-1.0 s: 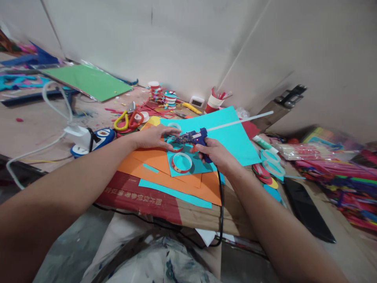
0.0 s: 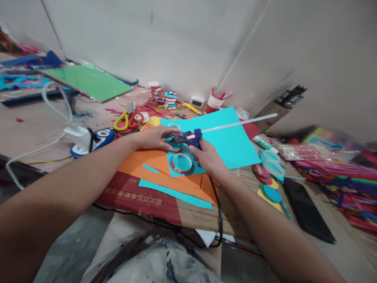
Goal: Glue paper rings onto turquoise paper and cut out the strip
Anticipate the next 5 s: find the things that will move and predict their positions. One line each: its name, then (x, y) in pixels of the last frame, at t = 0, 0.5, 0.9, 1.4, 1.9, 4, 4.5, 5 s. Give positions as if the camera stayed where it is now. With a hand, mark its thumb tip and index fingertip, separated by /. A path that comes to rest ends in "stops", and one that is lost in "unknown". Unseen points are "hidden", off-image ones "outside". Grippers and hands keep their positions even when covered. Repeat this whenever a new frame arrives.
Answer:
blue hot glue gun: (193, 138) (192, 139) (193, 139) (195, 140) (192, 139) (215, 141) (227, 135) (222, 143)
large turquoise paper sheet: (214, 139) (214, 139) (214, 139) (214, 139) (214, 139) (207, 139) (199, 134) (189, 128)
red and white paper ring: (175, 145) (175, 145) (175, 144) (175, 144) (175, 145) (172, 147) (180, 150) (189, 155)
left hand: (174, 150)/(181, 132) (174, 150)/(181, 132) (174, 150)/(181, 132) (174, 151)/(182, 129) (174, 151)/(181, 129) (189, 123)/(184, 121) unknown
right hand: (188, 146)/(190, 146) (187, 146)/(188, 146) (188, 146)/(188, 146) (194, 148)/(195, 144) (191, 147)/(190, 141) (210, 148)/(209, 152) (222, 143)/(219, 146) (220, 151)/(220, 151)

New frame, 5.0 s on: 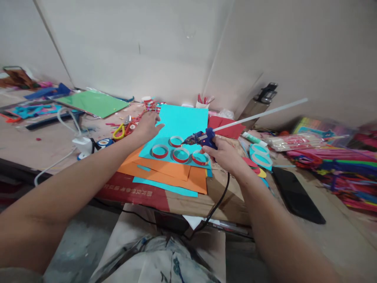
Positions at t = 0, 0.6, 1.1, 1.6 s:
left hand: (165, 125)/(161, 123) (186, 161)/(187, 146) stops

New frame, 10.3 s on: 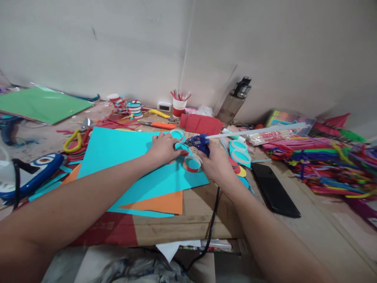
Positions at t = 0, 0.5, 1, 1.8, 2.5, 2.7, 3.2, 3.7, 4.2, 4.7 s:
right hand: (197, 148)/(198, 144) (195, 148)/(196, 144) (193, 148)/(193, 143) (194, 149)/(195, 145) (192, 150)/(192, 143) (194, 149)/(195, 142) (192, 151)/(192, 144) (192, 149)/(193, 146) (194, 151)/(194, 150) (193, 149)/(192, 147)

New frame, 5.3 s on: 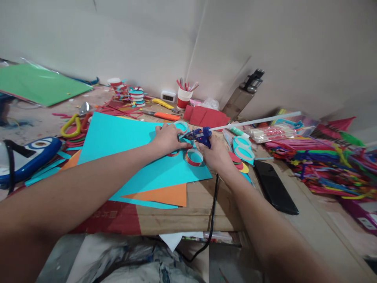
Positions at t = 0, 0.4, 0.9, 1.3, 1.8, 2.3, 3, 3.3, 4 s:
large turquoise paper sheet: (138, 154) (138, 154) (138, 154) (141, 156) (144, 157) (142, 167) stops
right hand: (199, 143)/(199, 138) (200, 142)/(201, 138) (202, 143)/(204, 137) (203, 141)/(203, 135) (203, 142)/(205, 136) (206, 142)/(206, 138) (208, 143)/(208, 138) (207, 143)/(207, 136) (202, 143)/(203, 136)

